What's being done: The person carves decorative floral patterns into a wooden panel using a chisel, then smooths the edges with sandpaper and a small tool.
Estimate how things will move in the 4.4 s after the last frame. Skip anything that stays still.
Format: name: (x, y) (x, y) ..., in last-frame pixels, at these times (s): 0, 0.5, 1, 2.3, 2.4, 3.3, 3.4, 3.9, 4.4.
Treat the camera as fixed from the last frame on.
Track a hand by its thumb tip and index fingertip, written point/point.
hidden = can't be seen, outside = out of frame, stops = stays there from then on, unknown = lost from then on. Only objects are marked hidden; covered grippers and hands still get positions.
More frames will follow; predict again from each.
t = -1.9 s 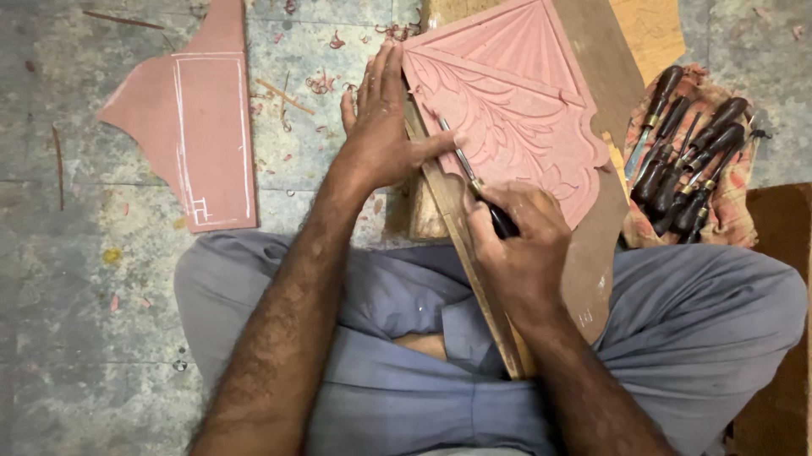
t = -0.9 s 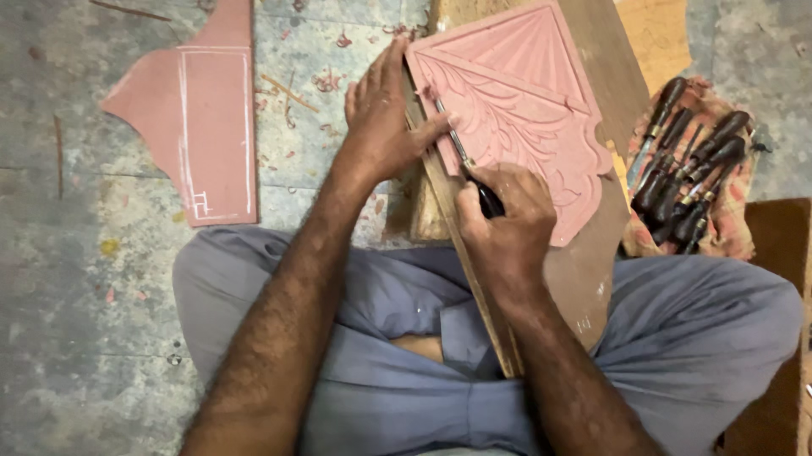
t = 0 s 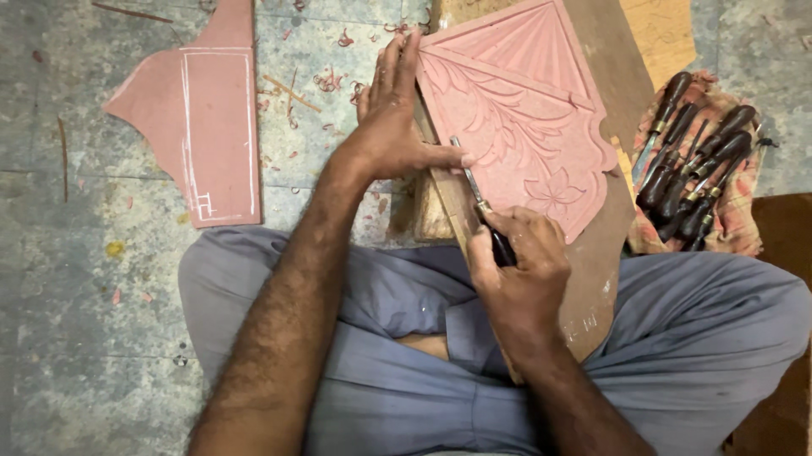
black-handled chisel: (483, 209) (480, 201) (474, 186) (489, 178) (486, 171) (483, 165) (481, 161) (481, 133) (480, 174)
left hand: (462, 171)/(409, 32) (465, 165)/(397, 35) (459, 143)/(396, 34) (466, 145)/(405, 28) (467, 140)/(408, 24) (464, 140)/(402, 28) (463, 134)/(403, 27) (458, 126)/(402, 34) (462, 148)/(400, 26)
right hand: (487, 232)/(491, 213) (481, 226)/(488, 208) (475, 210)/(481, 193) (493, 195)/(497, 180) (491, 191)/(494, 176) (488, 185)/(491, 166) (486, 180)/(489, 163) (485, 160)/(492, 145) (483, 198)/(487, 180)

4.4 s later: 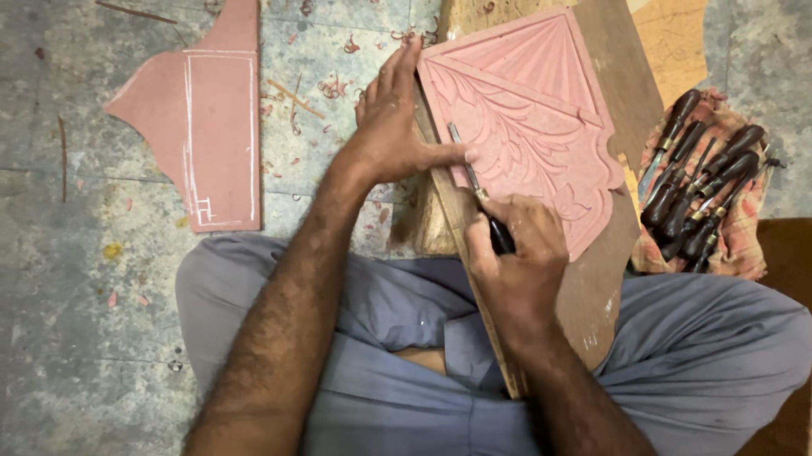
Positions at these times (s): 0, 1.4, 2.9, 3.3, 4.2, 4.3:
black-handled chisel: (483, 196) (513, 181) (492, 191) (485, 181) (484, 170) (483, 170)
left hand: (466, 165)/(407, 40) (402, 57)/(398, 42) (478, 163)/(407, 47) (472, 155)/(406, 47) (465, 136)/(410, 45) (466, 137)/(409, 44)
right hand: (486, 220)/(491, 203) (517, 204)/(525, 184) (498, 215)/(502, 196) (492, 205)/(495, 188) (488, 193)/(490, 178) (488, 193)/(491, 177)

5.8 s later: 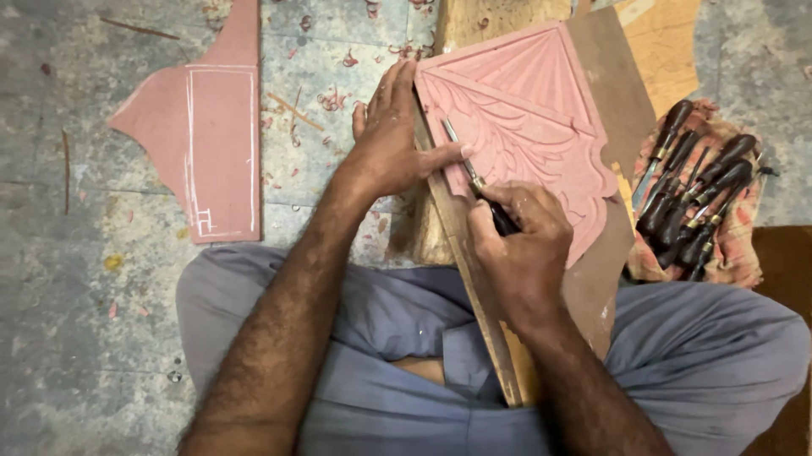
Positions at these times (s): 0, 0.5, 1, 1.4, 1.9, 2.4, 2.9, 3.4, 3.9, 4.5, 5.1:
black-handled chisel: (480, 185) (501, 216) (485, 237) (483, 234) (479, 230) (482, 228) (482, 210) (479, 194) (478, 189) (523, 226) (504, 244)
left hand: (465, 158)/(402, 62) (398, 83)/(367, 29) (476, 214)/(412, 95) (473, 213)/(409, 95) (471, 208)/(410, 97) (470, 207)/(409, 99) (474, 191)/(410, 94) (471, 178)/(412, 90) (469, 175)/(412, 93) (408, 103)/(390, 65) (486, 220)/(417, 103)
right hand: (486, 206)/(487, 189) (505, 234)/(513, 218) (487, 261)/(493, 243) (487, 260)/(491, 242) (479, 259)/(487, 241) (488, 251)/(492, 233) (486, 232)/(492, 218) (484, 217)/(490, 203) (483, 212)/(489, 197) (533, 247)/(541, 229) (508, 271)/(516, 248)

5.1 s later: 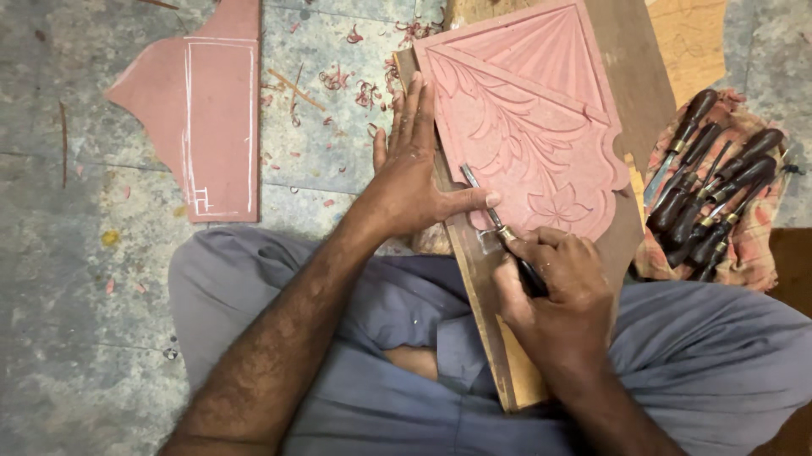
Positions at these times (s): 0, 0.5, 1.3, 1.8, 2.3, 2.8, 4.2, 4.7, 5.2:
black-handled chisel: (505, 236) (495, 238) (485, 220) (470, 195) (555, 186) (556, 141) (543, 116) (603, 147) hidden
left hand: (488, 210)/(421, 82) (485, 210)/(421, 85) (474, 183)/(427, 82) (469, 168)/(427, 81) (450, 143)/(424, 72) (435, 91)/(374, 25) (402, 62)/(399, 47) (436, 97)/(396, 8) (459, 198)/(420, 38)
right hand: (507, 265)/(518, 241) (497, 264)/(504, 246) (483, 243)/(490, 227) (466, 218)/(477, 204) (575, 206)/(570, 189) (595, 154)/(578, 134) (576, 122)/(560, 107) (640, 156)/(623, 138) unknown

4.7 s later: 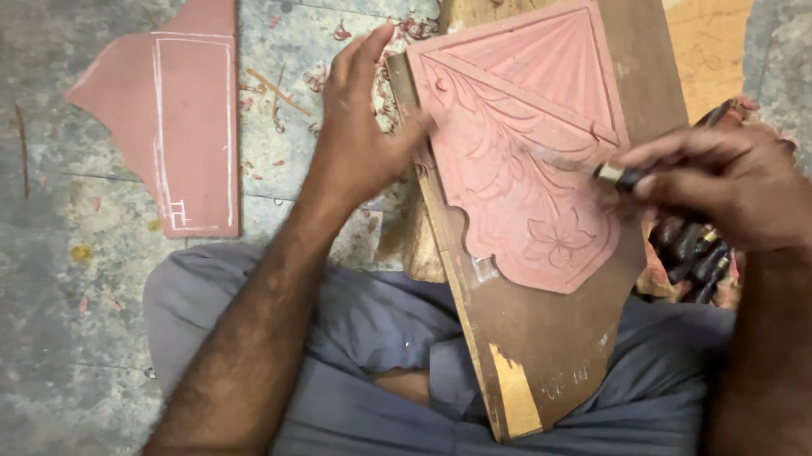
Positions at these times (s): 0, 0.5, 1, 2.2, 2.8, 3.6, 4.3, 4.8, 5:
black-handled chisel: (609, 174) hidden hidden (503, 357) outside hidden hidden hidden hidden
carved pink panel on backing board: (527, 149) (530, 140) (510, 153) (510, 153) (582, 190) (653, 226) (532, 181) stops
left hand: (429, 120)/(383, 23) (453, 231)/(411, 58) (371, 121)/(329, 51) (398, 316)/(396, 305) (624, 439)/(631, 422) outside outside outside outside

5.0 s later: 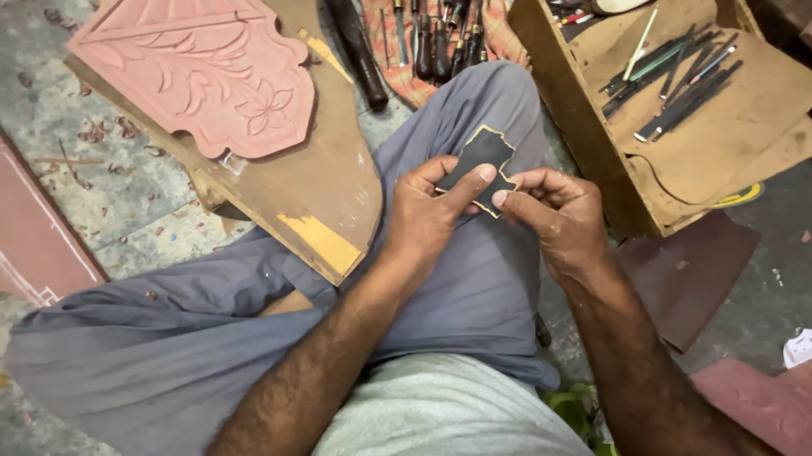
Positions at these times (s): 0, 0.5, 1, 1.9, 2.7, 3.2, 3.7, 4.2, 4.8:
carved pink panel on backing board: (203, 73) (203, 73) (203, 73) (203, 73) (203, 73) (203, 73) (231, 58) (226, 54) (234, 56)
dark sandpaper sheet: (480, 167) (485, 171) (522, 170) hidden hidden hidden hidden hidden hidden
small sandpaper scrap: hidden hidden hidden (464, 243) (365, 262) (295, 173) (116, 99) hidden hidden
left hand: (488, 170)/(490, 174) (506, 183)/(495, 184) (539, 177)/(532, 175) (448, 260)/(453, 223) (342, 264)/(346, 254) (175, 185)/(155, 159) (75, 69)/(54, 52) (75, 69)/(42, 49) (89, 75)/(56, 53)
right hand: (503, 199)/(505, 187) (505, 201)/(509, 197) (551, 206)/(561, 203) (470, 245)/(466, 220) (389, 253)/(379, 250) (302, 172)/(300, 161) (118, 102)/(123, 99) (108, 92)/(118, 87) (97, 83)/(109, 76)

